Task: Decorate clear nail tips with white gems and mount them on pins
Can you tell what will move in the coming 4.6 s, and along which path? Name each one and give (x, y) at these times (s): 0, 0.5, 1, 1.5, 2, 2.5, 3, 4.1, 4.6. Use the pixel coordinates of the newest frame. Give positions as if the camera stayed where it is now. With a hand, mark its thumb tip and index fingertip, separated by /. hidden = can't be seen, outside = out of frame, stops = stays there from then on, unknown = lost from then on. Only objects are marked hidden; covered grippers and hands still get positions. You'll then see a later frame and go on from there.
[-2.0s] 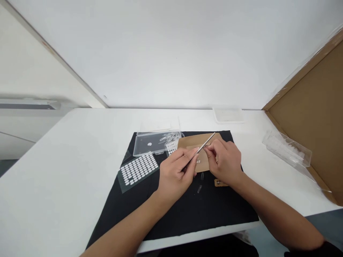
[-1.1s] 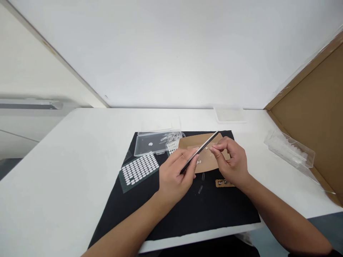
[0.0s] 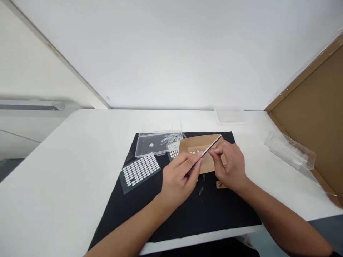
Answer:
black curved nail file: (204, 154) (203, 154) (202, 153) (201, 152) (201, 152) (199, 152) (198, 152) (191, 146) (194, 144)
clear nail tip: (209, 151) (205, 153) (203, 156) (202, 153) (202, 154) (201, 153) (200, 152) (207, 148) (202, 156)
left hand: (199, 161)/(205, 153) (199, 160)/(206, 154) (198, 160)/(204, 154) (197, 159)/(203, 151) (196, 159)/(203, 151) (195, 158)/(202, 152) (195, 157)/(202, 150) (189, 151)/(191, 145) (189, 152)/(197, 149)
right hand: (214, 149)/(216, 157) (211, 149)/(215, 157) (210, 151)/(213, 159) (208, 149)/(212, 157) (207, 149)/(212, 157) (206, 150)/(210, 157) (206, 148)/(210, 156) (210, 150)/(212, 155) (205, 156)/(211, 160)

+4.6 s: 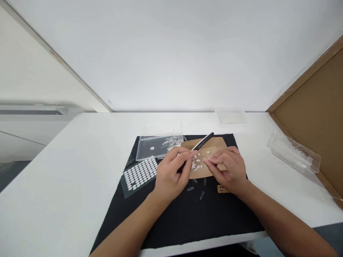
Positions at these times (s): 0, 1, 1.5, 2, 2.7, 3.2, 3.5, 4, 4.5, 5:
black curved nail file: (195, 148) (203, 155) (206, 157) (207, 158) (206, 156) (204, 155) (179, 156) (136, 189) (133, 199) (133, 199)
wooden pin base strip: (225, 189) (225, 189) (225, 189) (225, 189) (225, 189) (225, 189) (225, 189) (225, 189) (225, 189) (242, 192)
clear nail tip: (203, 160) (202, 162) (204, 163) (206, 165) (205, 162) (200, 168) (216, 177) (248, 178) stops
left hand: (190, 157)/(198, 153) (198, 162)/(202, 159) (201, 162)/(203, 160) (205, 167)/(205, 163) (205, 165)/(204, 162) (202, 161)/(202, 158) (177, 166)/(174, 155) (134, 198)/(131, 191) (196, 208)/(203, 199) (224, 190)/(228, 185)
right hand: (206, 160)/(212, 165) (208, 164)/(209, 171) (205, 165)/(212, 176) (205, 167)/(209, 173) (204, 164)/(207, 162) (202, 165)/(209, 163) (217, 174)/(225, 169) (248, 179)/(253, 174) (248, 179)/(253, 172) (245, 180)/(248, 173)

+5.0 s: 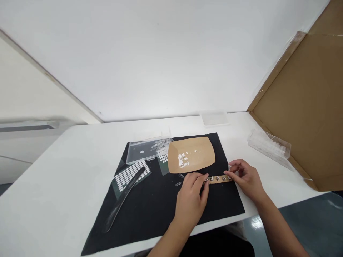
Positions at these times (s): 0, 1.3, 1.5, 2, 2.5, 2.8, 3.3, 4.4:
clear nail tip: (228, 168) (227, 168) (227, 167) (228, 166) (232, 169) (222, 187) (218, 190) hidden
metal nail-holder pin: (229, 177) (229, 177) (229, 177) (230, 176) (231, 176) (223, 203) (218, 207) (175, 196)
left hand: (206, 181)/(209, 176) (206, 181)/(208, 185) (206, 182)/(208, 184) (206, 183)/(209, 185) (212, 189)/(215, 183) (224, 207)/(226, 202) (217, 209)/(220, 213) (171, 197)/(175, 195)
right hand: (225, 171)/(229, 165) (227, 168)/(231, 170) (228, 167)/(231, 170) (228, 167)/(231, 169) (232, 170)/(234, 172) (225, 189)/(228, 192) (221, 190)/(224, 197) (226, 182)/(223, 176)

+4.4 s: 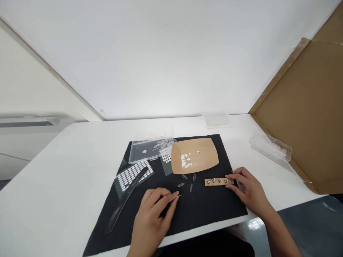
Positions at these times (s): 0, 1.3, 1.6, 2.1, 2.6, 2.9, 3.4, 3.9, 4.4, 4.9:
wooden pin base strip: (219, 181) (210, 193) stops
clear nail tip: hidden (212, 217) (213, 217) (229, 188) (225, 188) stops
metal nail-holder pin: (179, 196) (210, 217) (212, 218) (227, 190) (223, 190) stops
left hand: (175, 197)/(179, 195) (210, 216)/(213, 219) (211, 214)/(211, 220) (200, 201)/(202, 196) (198, 197)/(199, 188) (198, 196)/(199, 190) (198, 197)/(199, 191) (197, 196)/(201, 191) (198, 196)/(202, 195) (198, 193)/(198, 201)
right hand: (229, 184)/(227, 177) (212, 222)/(209, 214) (211, 219)/(209, 216) (229, 189)/(226, 190) (227, 188)/(223, 189) (226, 189)/(223, 189) (226, 190)/(222, 190) (224, 194)/(220, 186) stops

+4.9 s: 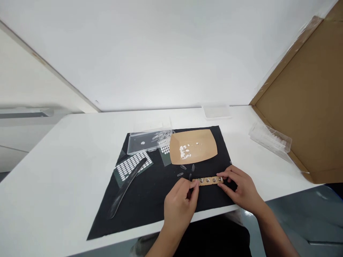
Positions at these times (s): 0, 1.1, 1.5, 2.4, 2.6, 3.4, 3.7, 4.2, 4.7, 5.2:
left hand: (196, 182)/(196, 190) (201, 185)/(207, 182) (202, 185)/(207, 180) (206, 185)/(212, 180) (205, 185)/(212, 180) (204, 184)/(211, 181) (207, 185)/(212, 181) (207, 185)/(211, 185) (203, 184)/(209, 182) (202, 185)/(205, 183)
right hand: (222, 183)/(218, 176) (222, 183)/(218, 176) (222, 183)/(218, 176) (220, 184)/(214, 176) (220, 184)/(214, 178) (223, 185)/(219, 182) (219, 182)/(216, 176) (218, 182)/(214, 172) (218, 183)/(216, 175) (221, 183)/(222, 182)

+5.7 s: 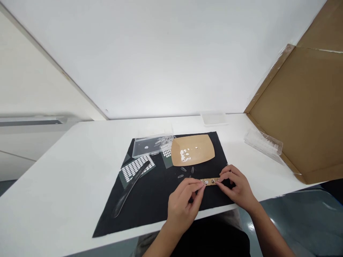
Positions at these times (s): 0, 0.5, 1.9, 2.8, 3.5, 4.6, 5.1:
metal nail-holder pin: (206, 183) (186, 145) (189, 151) (192, 156) stops
left hand: (201, 186)/(204, 185) (183, 148)/(184, 147) (186, 150)/(188, 150) (190, 154)/(194, 157) (189, 156)/(192, 159) (188, 156)/(189, 159) (188, 158)/(189, 160)
right hand: (219, 181)/(220, 182) (219, 178)/(220, 178) (188, 156)/(189, 150) (193, 156)/(195, 160) (196, 153)/(193, 157) (195, 156)/(195, 159) (193, 158)/(195, 160)

